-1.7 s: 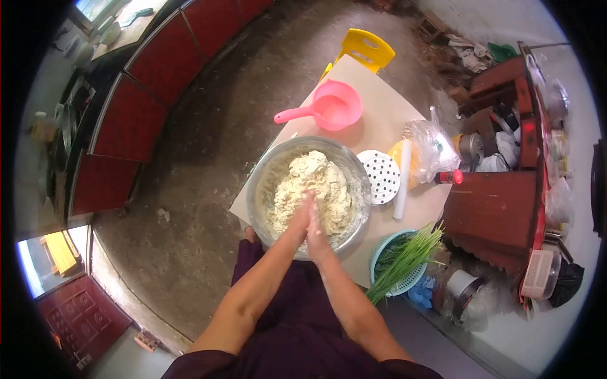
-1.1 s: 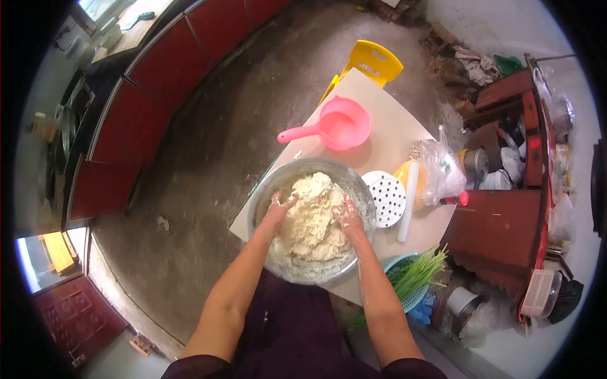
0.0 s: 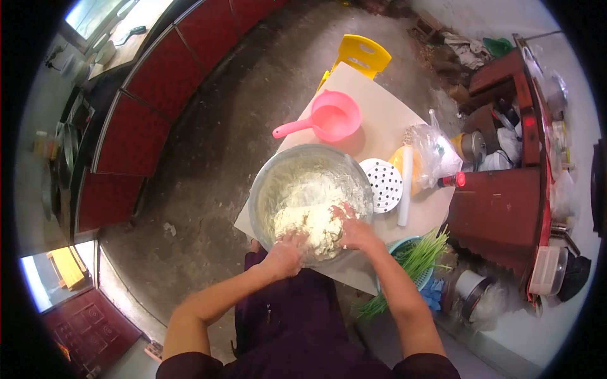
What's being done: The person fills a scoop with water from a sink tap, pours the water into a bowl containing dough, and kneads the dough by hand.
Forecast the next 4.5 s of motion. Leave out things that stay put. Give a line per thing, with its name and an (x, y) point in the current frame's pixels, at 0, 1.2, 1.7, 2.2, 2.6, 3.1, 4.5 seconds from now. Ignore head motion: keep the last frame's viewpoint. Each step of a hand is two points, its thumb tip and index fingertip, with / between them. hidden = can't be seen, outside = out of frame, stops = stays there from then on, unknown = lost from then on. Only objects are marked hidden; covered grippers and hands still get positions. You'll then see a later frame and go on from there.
lump of pale dough: (309, 228) (312, 214) (310, 202) (312, 198) (311, 198) (313, 192) (310, 206)
left hand: (302, 259)/(312, 250) (316, 201)/(311, 194) (302, 227)/(304, 216) (323, 201)/(320, 189) (328, 174)/(317, 174) (310, 217)/(311, 207) (297, 229)/(299, 219)
right hand: (339, 245)/(335, 208) (326, 230)/(338, 210) (315, 252)/(332, 225) (324, 220)/(330, 192) (330, 204)/(336, 182) (317, 236)/(324, 213) (311, 247)/(317, 227)

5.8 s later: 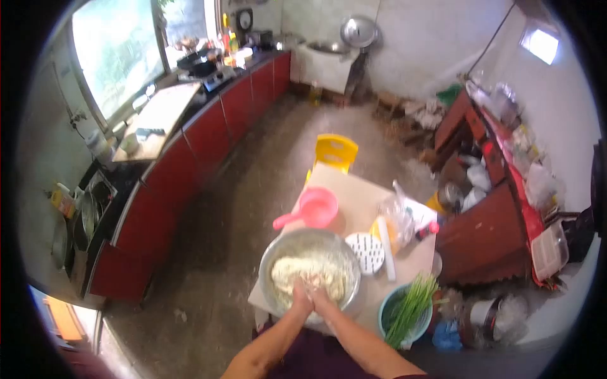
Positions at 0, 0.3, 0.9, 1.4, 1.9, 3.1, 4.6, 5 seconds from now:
left hand: (296, 277)/(310, 274) (309, 278)/(315, 278) (327, 289)/(319, 280) (317, 288)/(316, 281) (313, 284)/(313, 274) (303, 269)/(317, 270) (303, 273)/(300, 277) (299, 268)/(307, 271)
right hand: (307, 282)/(306, 280) (307, 271)/(303, 274) (315, 274)/(309, 277) (313, 274)/(304, 276) (317, 273)/(309, 278) (305, 264)/(309, 257) (317, 273)/(305, 274) (304, 269)/(299, 269)

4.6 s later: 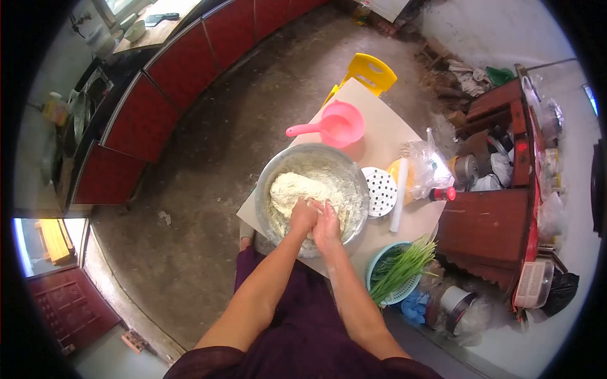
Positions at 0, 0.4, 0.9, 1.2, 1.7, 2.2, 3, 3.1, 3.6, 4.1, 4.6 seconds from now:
left hand: (309, 198)/(302, 201) (307, 192)/(313, 197) (294, 201)/(273, 178) (300, 196)/(285, 171) (326, 197)/(328, 183) (309, 234)/(317, 225) (323, 202)/(320, 187) (324, 192)/(322, 180) (330, 179)/(320, 175) (320, 216)/(318, 206) (323, 192)/(320, 181)
right hand: (326, 203)/(311, 200) (314, 196)/(306, 192) (324, 224)/(333, 204) (318, 227)/(337, 199) (326, 225)/(342, 208) (317, 234)/(322, 221) (311, 219)/(327, 186) (313, 209)/(329, 181) (318, 202)/(332, 181) (316, 228)/(324, 209) (318, 217)/(329, 189)

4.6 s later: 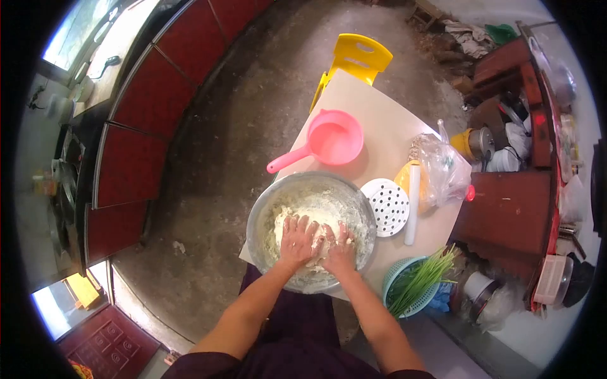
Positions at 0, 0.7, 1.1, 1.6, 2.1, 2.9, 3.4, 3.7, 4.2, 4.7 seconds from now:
lump of pale dough: (313, 235) (308, 243) (305, 235) (307, 228) (304, 234) (305, 249) (310, 239) (304, 246) stops
left hand: (321, 237)/(315, 223) (318, 234)/(308, 232) (298, 262)/(302, 250) (318, 231)/(313, 215) (315, 231)/(307, 226) (308, 262)/(307, 251) (323, 227)/(319, 219) (316, 255)/(314, 241) (316, 275)/(311, 259) (271, 259)/(271, 252)
right hand: (321, 257)/(328, 227) (324, 260)/(326, 237) (321, 277)/(318, 258) (317, 252)/(334, 221) (320, 254)/(333, 234) (322, 290)/(334, 267) (323, 253)/(333, 230) (317, 277)/(319, 252) (294, 281)/(290, 267) (304, 287)/(305, 282)

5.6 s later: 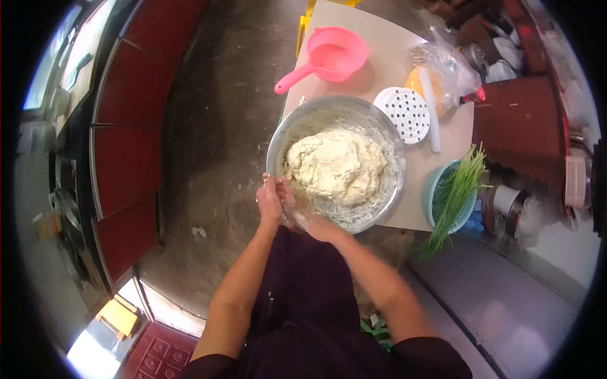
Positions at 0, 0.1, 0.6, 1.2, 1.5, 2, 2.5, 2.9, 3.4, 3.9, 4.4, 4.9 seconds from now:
lump of pale dough: (336, 166) (336, 166) (336, 166) (336, 166) (338, 164) (339, 163) (344, 166) (354, 160) (362, 165) (334, 163) (333, 156) (328, 149)
left hand: (265, 176)/(286, 183) (262, 176)/(285, 185) (254, 180)/(281, 188) (288, 180)/(290, 177) (317, 170)/(291, 155) (321, 177)/(285, 166) (336, 171)/(311, 162) (351, 173)/(331, 157) (379, 194)/(368, 172) (349, 206)/(338, 190) (349, 162)/(336, 145) (340, 120)/(327, 121)
right hand: (297, 218)/(297, 204) (329, 225)/(330, 207) (318, 220)/(313, 212) (344, 223)/(338, 209) (361, 197)/(363, 180) (365, 185)/(367, 165) (363, 159)/(358, 130) (376, 158)/(371, 135) (398, 171)/(394, 147) (372, 200)/(378, 166) (356, 177)/(346, 140) (350, 155)/(350, 126)

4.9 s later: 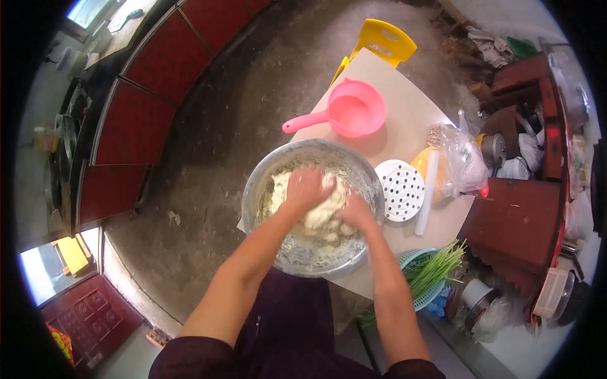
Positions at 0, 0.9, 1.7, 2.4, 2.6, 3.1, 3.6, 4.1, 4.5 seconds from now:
lump of pale dough: (312, 201) (319, 214) (320, 211) (321, 214) (324, 214) (336, 233) (320, 223) (320, 225) (315, 224)
large metal mixing bowl: (313, 208) (313, 208) (313, 208) (313, 208) (313, 208) (319, 221) (322, 216) stops
left hand: (332, 179)/(320, 175) (304, 261)/(307, 252) (310, 214)/(324, 198) (301, 241)/(299, 234) (304, 198)/(288, 175) (349, 266)/(350, 255) (291, 250)/(294, 237) (326, 236)/(340, 215) (317, 250)/(330, 238)
right hand: (330, 215)/(342, 186) (327, 279)/(334, 248) (331, 236)/(339, 205) (323, 261)/(330, 245) (345, 232)/(362, 223) (365, 233)/(355, 226) (337, 257)/(347, 238) (347, 247)/(356, 223) (308, 187)/(309, 182)

